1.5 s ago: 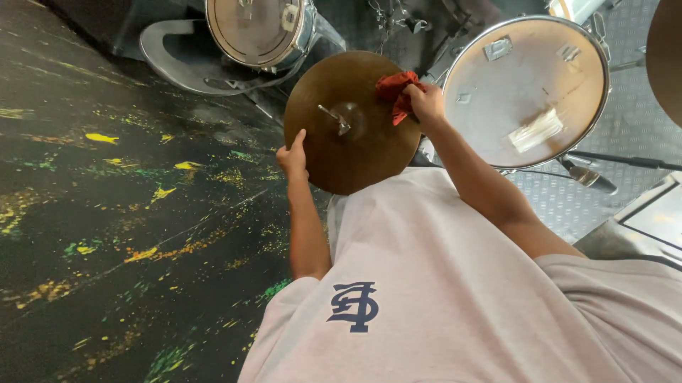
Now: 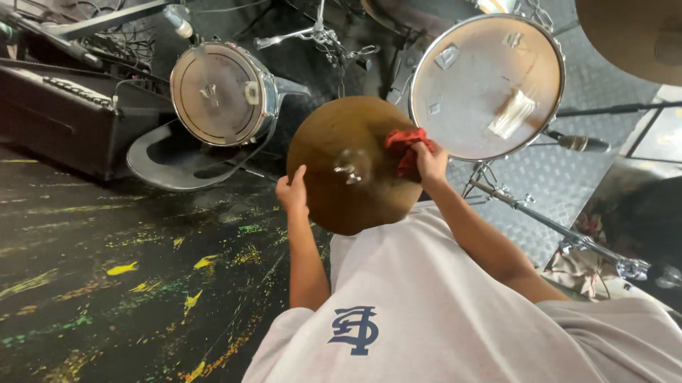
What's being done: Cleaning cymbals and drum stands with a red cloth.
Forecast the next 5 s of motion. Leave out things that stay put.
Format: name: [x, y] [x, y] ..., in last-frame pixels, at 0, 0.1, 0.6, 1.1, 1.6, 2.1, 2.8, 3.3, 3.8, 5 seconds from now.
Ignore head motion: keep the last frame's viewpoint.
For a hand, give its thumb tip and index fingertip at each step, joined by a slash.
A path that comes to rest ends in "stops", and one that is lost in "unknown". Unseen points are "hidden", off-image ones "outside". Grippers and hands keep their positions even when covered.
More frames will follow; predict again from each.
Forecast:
red cloth: [408, 148] [399, 152] [397, 145] [416, 163] [564, 207] outside [632, 280] outside outside outside
bronze hi-hat cymbal on stand: [355, 165] [348, 171] [357, 174] [374, 192] [386, 205] [386, 205] [386, 205] [386, 205] hidden hidden
left hand: [302, 168]/[295, 176] [298, 174]/[287, 181] [312, 195]/[312, 201] [328, 212]/[315, 215] [369, 227]/[352, 218] [587, 281]/[616, 252] [582, 285]/[606, 252] outside outside outside
right hand: [416, 144]/[411, 145] [410, 149]/[404, 148] [407, 143]/[406, 143] [429, 161]/[427, 156] [566, 220]/[567, 198] [678, 335]/outside outside/[663, 274] outside outside outside

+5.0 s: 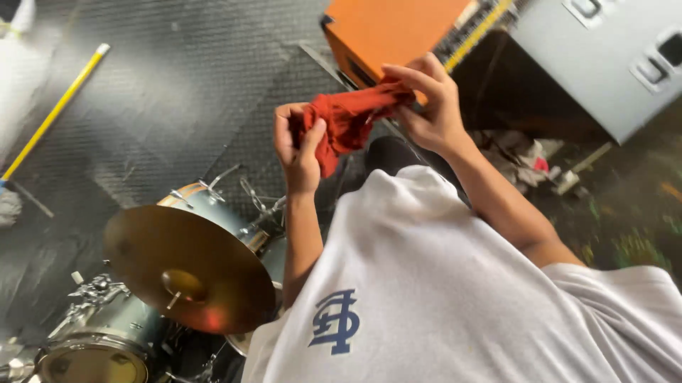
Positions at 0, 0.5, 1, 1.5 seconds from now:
red cloth: [347, 119] [215, 28] [83, 30] outside
left hand: [319, 124]/[309, 116] [191, 30]/[177, 18] [57, 38]/[36, 35] outside
right hand: [394, 115]/[388, 80] outside outside outside

